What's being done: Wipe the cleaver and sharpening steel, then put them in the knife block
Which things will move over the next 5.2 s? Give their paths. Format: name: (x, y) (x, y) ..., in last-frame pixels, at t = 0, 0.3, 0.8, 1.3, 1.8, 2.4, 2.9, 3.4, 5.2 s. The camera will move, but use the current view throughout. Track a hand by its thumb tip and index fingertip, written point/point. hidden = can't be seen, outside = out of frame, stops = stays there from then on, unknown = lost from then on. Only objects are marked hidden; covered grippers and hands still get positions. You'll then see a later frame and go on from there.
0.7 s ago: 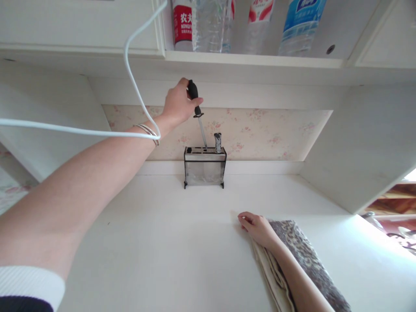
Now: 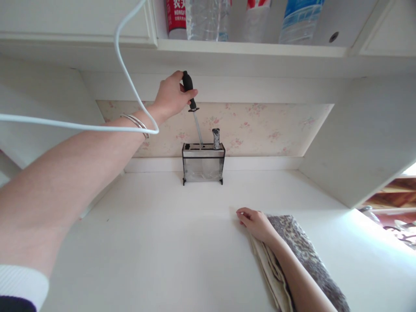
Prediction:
black-handled sharpening steel: (193, 107) (194, 106) (196, 106) (197, 106) (200, 110) (205, 132) (203, 139) (204, 136) (248, 138)
cleaver with mottled handle: (216, 143) (216, 143) (216, 143) (216, 143) (216, 143) (216, 143) (216, 143) (216, 143) (265, 139)
metal knife block with black frame: (203, 164) (203, 164) (203, 164) (203, 164) (203, 164) (203, 164) (203, 164) (203, 164) (245, 163)
left hand: (198, 94)/(192, 86) (200, 90)/(191, 82) (201, 88)/(195, 83) (204, 88)/(196, 83) (207, 95)/(201, 90) (209, 127)/(207, 123) (207, 137)/(203, 133) (207, 141)/(202, 133) unknown
right hand: (240, 214)/(237, 216) (240, 214)/(236, 215) (240, 214)/(237, 216) (240, 213)/(236, 215) (240, 214)/(236, 216) (241, 213)/(236, 216) (240, 213)/(236, 217) (240, 215)/(236, 217) (273, 137)/(270, 145)

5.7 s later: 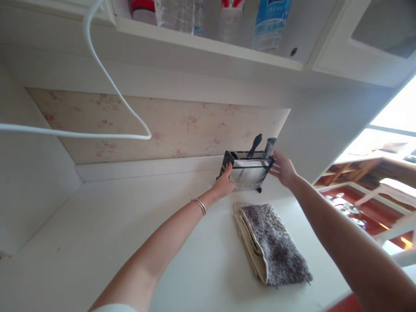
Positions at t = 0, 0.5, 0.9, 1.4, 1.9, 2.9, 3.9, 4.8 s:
left hand: (237, 188)/(230, 163) (205, 199)/(209, 192) (161, 232)/(169, 237) (157, 236)/(165, 245) (158, 238)/(166, 245) (160, 241)/(167, 247) stops

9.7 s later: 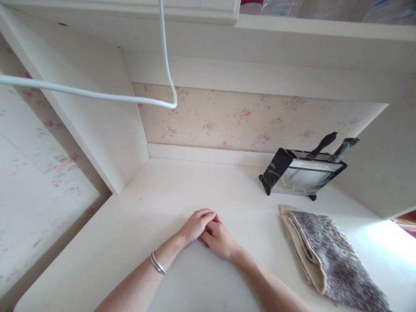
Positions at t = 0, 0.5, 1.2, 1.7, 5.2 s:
left hand: (216, 214)/(220, 221) (216, 214)/(219, 222) (216, 214)/(219, 222) (216, 214)/(219, 222) (259, 189)/(258, 184)
right hand: (203, 232)/(205, 239) (204, 233)/(205, 240) (203, 232)/(205, 239) (203, 232)/(204, 240) (338, 188)/(340, 189)

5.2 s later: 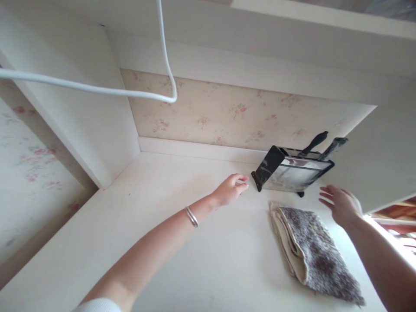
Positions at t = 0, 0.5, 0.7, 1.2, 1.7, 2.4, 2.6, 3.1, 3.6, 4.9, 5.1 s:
black-handled sharpening steel: (309, 147) (310, 146) (303, 146) (270, 138) (223, 148) (223, 147) (225, 144) (223, 47) (148, 143) (89, 246) (89, 241)
cleaver with mottled handle: (329, 153) (331, 151) (325, 153) (291, 146) (243, 156) (241, 157) (241, 157) (241, 157) (241, 157) (250, 80) (169, 163)
metal knife block with black frame: (292, 171) (295, 172) (289, 173) (258, 168) (216, 180) stops
left hand: (250, 186)/(250, 181) (277, 179)/(273, 162) (271, 180)/(269, 158) (231, 181)/(236, 153) (189, 194)/(193, 163) (226, 154)/(220, 152) (232, 145)/(226, 149) (250, 7)/(234, 41) (156, 152)/(157, 147) (78, 261)/(111, 245) (73, 257)/(108, 239)
right hand: (325, 185)/(327, 187) (333, 167)/(323, 169) (322, 172)/(320, 171) (286, 175)/(288, 163) (244, 191)/(242, 171) (224, 237)/(217, 236) (225, 237)/(218, 237) (224, 236)/(217, 236) (233, 219)/(226, 215) (259, 56)/(260, 42) (170, 180)/(153, 161)

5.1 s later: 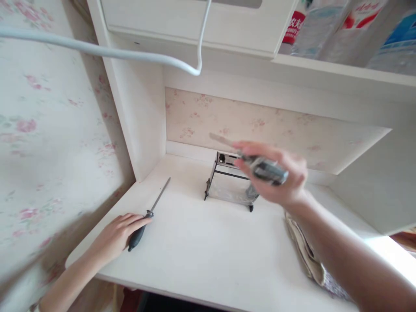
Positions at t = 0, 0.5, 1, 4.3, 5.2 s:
cleaver with mottled handle: (244, 156) (173, 216) stops
folded gray patterned towel: (311, 258) (311, 258) (311, 258) hidden (208, 223)
left hand: (127, 230)/(151, 220) (124, 232)/(145, 225) (131, 230)/(143, 229) (143, 175)/(142, 177) (147, 182)/(147, 183)
right hand: (242, 167)/(240, 154) (170, 236)/(166, 236) (174, 241)/(171, 241) unknown

